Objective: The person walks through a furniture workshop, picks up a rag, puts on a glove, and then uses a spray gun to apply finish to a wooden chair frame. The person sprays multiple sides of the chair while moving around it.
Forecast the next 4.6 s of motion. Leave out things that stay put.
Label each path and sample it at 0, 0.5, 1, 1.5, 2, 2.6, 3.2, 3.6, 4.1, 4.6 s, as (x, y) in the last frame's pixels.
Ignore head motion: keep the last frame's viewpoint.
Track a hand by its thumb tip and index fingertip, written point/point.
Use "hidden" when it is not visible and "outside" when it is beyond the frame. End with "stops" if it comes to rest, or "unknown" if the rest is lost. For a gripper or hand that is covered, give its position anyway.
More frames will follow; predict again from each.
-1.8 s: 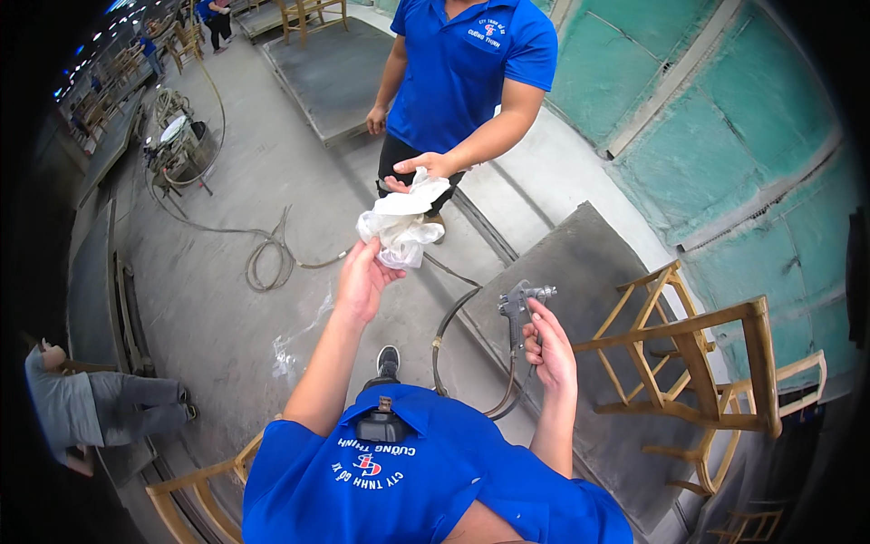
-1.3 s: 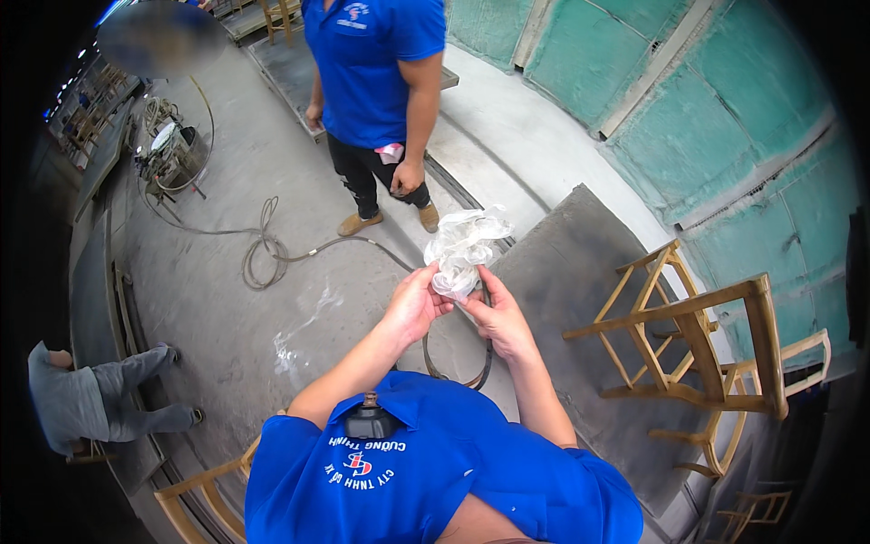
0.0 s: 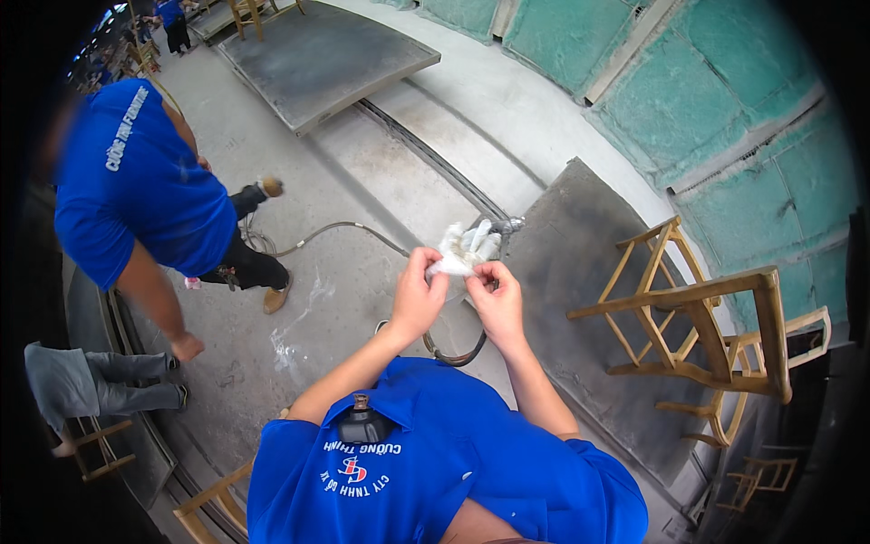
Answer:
metal spray gun with hoses: (495, 230) (478, 232) (457, 223) (454, 221) (452, 213) (441, 205) (434, 194) (425, 186) (420, 190) (411, 191)
white disposable glove: (462, 250) (435, 263) (425, 254) (412, 250) (407, 235) (402, 224) (396, 214) (393, 206) (384, 200) (377, 206)
left hand: (447, 268)/(438, 255) (411, 257)/(432, 258) (406, 243)/(419, 245) (410, 253)/(398, 227) (393, 253)/(387, 235) (395, 238)/(403, 222) (395, 206)/(408, 195) (397, 196)/(416, 195) (389, 192)/(402, 184) (384, 183)/(400, 189)
right hand: (465, 277)/(473, 273) (461, 261)/(465, 262) (437, 265)/(454, 250) (436, 255)/(436, 259) (431, 246)/(437, 245) (414, 249)/(420, 249) (401, 245)/(406, 247) (394, 237)/(398, 240) (389, 237)/(393, 239) (385, 233)/(390, 237)

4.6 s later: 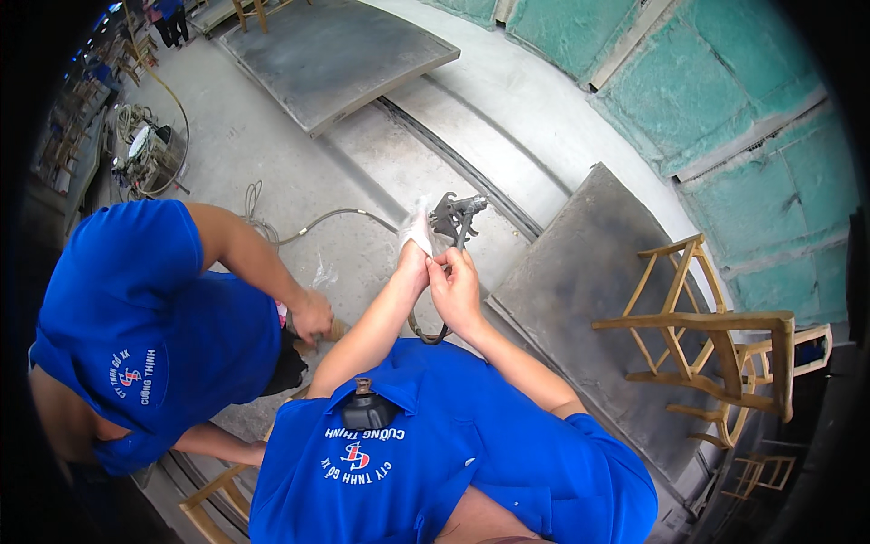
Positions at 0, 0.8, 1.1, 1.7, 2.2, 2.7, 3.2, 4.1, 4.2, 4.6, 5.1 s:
metal spray gun with hoses: (459, 216) (430, 184) (414, 189) (429, 181) (420, 174) (397, 179) (389, 187) (403, 177) (384, 177) (409, 172) (406, 166)
white disposable glove: (417, 228) (380, 180) (370, 177) (356, 161) (368, 160) (358, 149) (357, 148) (346, 198) (345, 190) (357, 208) (375, 207)
left hand: (423, 201)/(436, 204) (377, 140)/(383, 141) (355, 133)/(374, 119) (306, 132)/(348, 101) (313, 122)/(362, 89) (299, 102)/(354, 73) (324, 92)/(362, 84) (358, 169)/(357, 176) (362, 164)/(361, 168) (377, 194)/(377, 195) (396, 192)/(398, 190)
right hand: (432, 264)/(437, 268) (402, 231)/(409, 236) (392, 241)/(399, 246) (375, 231)/(401, 196) (382, 219)/(380, 202) (372, 226)/(366, 219) (366, 233)/(363, 225) (374, 209)/(380, 210) (365, 208)/(370, 207) (377, 197)/(382, 203) (390, 184)/(394, 190)

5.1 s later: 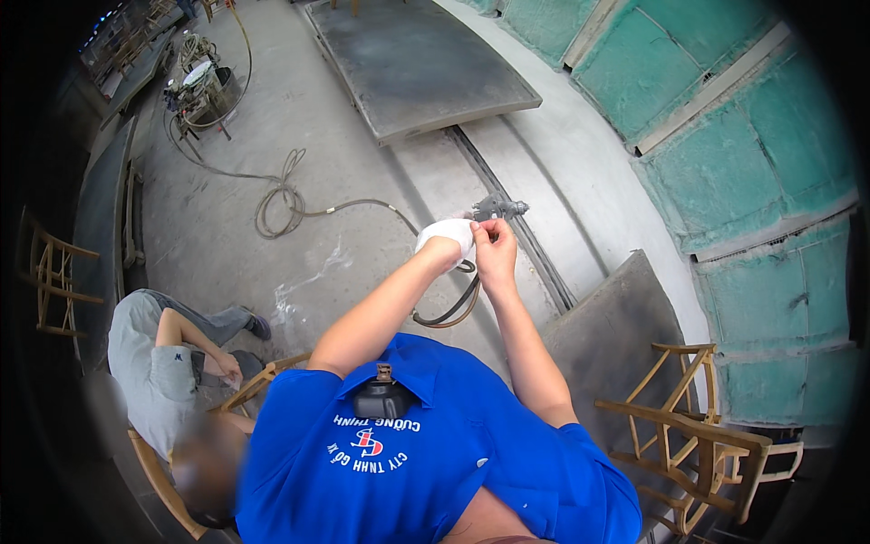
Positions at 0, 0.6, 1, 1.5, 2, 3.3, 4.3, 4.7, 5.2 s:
metal spray gun with hoses: (496, 209) (478, 217) (501, 206) (478, 206) (472, 202) (379, 154) (382, 108) (383, 101) (344, 25)
white disposable glove: (447, 237) (440, 206) (441, 210) (438, 182) (439, 170) (236, 278) (305, 63) (338, 55) (290, 86)
left hand: (470, 227)/(471, 225) (435, 172)/(450, 171) (444, 179)/(458, 180) (412, 139)/(454, 146) (418, 121)/(452, 126) (276, 259)/(282, 244) (330, 36)/(337, 41) (356, 39)/(367, 44) (305, 76)/(303, 93)
right hand: (475, 222)/(476, 229) (457, 238)/(455, 241) (477, 218)/(471, 221) (447, 223)/(450, 229) (431, 221)/(432, 224) (454, 92)/(442, 97) (326, 153)/(325, 152) (378, 106)/(384, 108) (349, 18)/(343, 29)

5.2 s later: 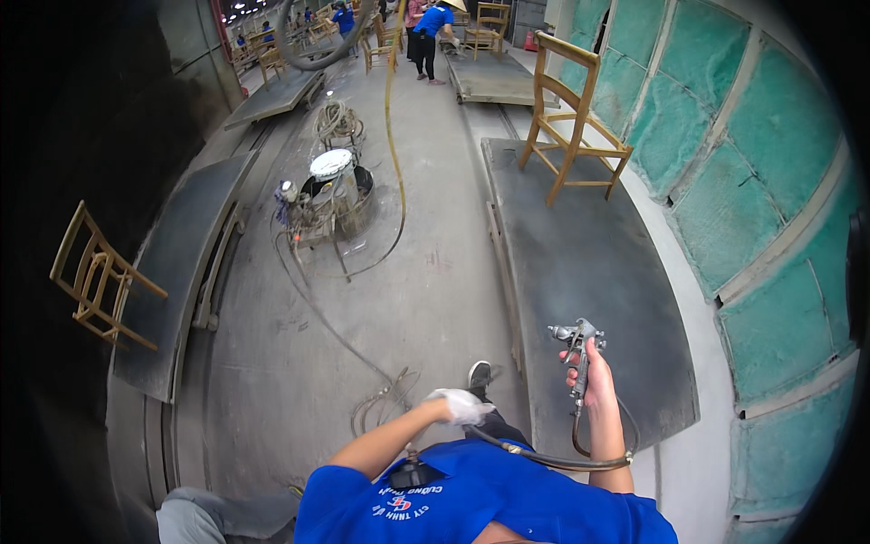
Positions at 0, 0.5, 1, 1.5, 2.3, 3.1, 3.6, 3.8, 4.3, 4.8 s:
metal spray gun with hoses: (579, 343) (537, 270) (540, 207) (555, 189) (519, 144) (501, 134) (500, 130) (500, 127) stops
white disposable glove: (462, 405) (372, 346) (422, 250) (458, 199) (504, 152) (498, 142) (498, 138) (498, 136) (495, 135) (492, 132)
left hand: (491, 412)/(478, 424) (398, 326)/(398, 349) (450, 251)/(442, 267) (482, 204)/(471, 218) (523, 154)/(526, 158) (513, 145)/(512, 144) (513, 141)/(511, 140) (512, 139)/(511, 138) (510, 138)/(507, 137) (507, 134)/(504, 134)
right hand: (592, 339)/(574, 347) (544, 263)/(526, 273) (549, 204)/(530, 214) (561, 188)/(545, 194) (514, 131)/(530, 132) outside outside outside outside outside

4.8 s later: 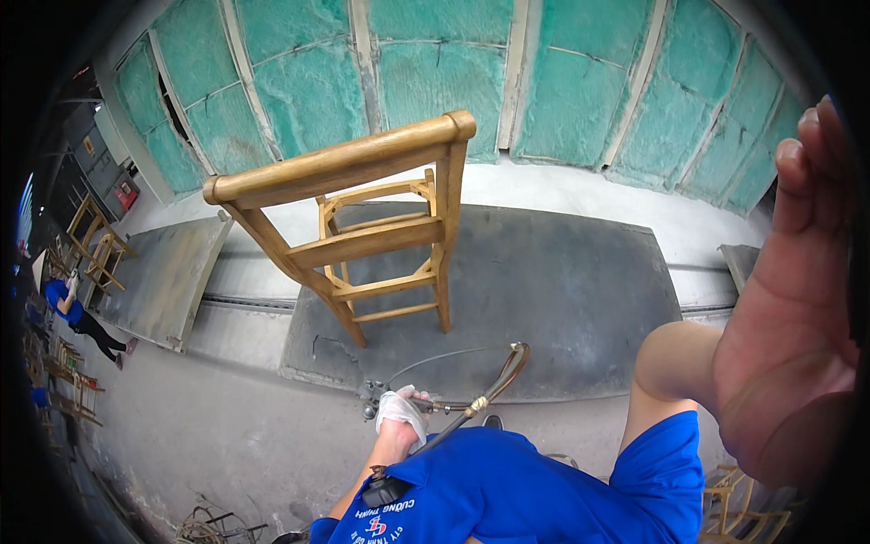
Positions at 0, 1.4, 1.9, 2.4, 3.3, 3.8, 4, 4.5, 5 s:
metal spray gun with hoses: (378, 400) (451, 383) (545, 350) (539, 352) (544, 340) (560, 305) (547, 298) (500, 273) (499, 198)
white disposable glove: (401, 412) (440, 424) (343, 275) (333, 197) (312, 319) (300, 290) (297, 276) (292, 265) (294, 276)
wooden chair frame: (364, 239) (364, 239) (375, 251) (383, 201) (365, 211) (363, 163) (358, 155) (357, 151) (350, 155)
left hand: (411, 388)/(408, 392) (476, 429)/(475, 422) (325, 257)/(341, 241) (360, 180)/(348, 187) (331, 304)/(326, 313) (316, 271)/(311, 278) (312, 257)/(308, 266) (307, 249)/(304, 260) (308, 259)/(304, 266)
right hand: (800, 361)/(806, 215) (451, 390)/(447, 397) (556, 351)/(536, 354) (551, 355)/(533, 354) (551, 344)/(539, 345) (567, 309)/(551, 313) (556, 304)/(535, 308) (508, 275)/(492, 282) (509, 204)/(487, 208)

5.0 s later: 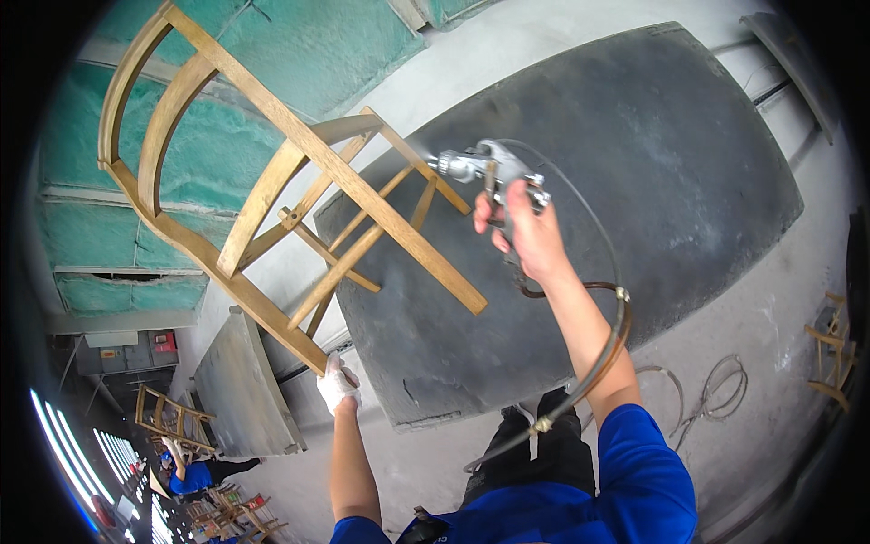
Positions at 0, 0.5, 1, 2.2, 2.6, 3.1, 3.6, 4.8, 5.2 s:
metal spray gun with hoses: (498, 170) (460, 135) (535, 232) (335, 265) (387, 297) (379, 280) (410, 265) (298, 279) (237, 303)
white disposable glove: (339, 384) (342, 382) (337, 383) (335, 385) (337, 384) (333, 379) (330, 377) (350, 376) (361, 373)
wooden chair frame: (279, 201) (276, 203) (281, 196) (280, 221) (284, 231) (275, 223) (269, 229) (248, 185) (264, 175)
left hand: (336, 355)/(339, 364) (338, 353)/(343, 362) (340, 355)/(343, 364) (345, 367)/(346, 367) (347, 364)/(346, 368) (342, 361)/(340, 364) (341, 357)/(338, 366) (356, 352)/(353, 354) (368, 352)/(366, 352)
right hand: (523, 177)/(488, 192) (463, 131)/(455, 147) (537, 230)/(529, 244) (328, 262)/(329, 268) (383, 295)/(386, 305) (371, 292)/(383, 268) (400, 277)/(411, 261) (293, 301)/(311, 287) (236, 319)/(249, 302)

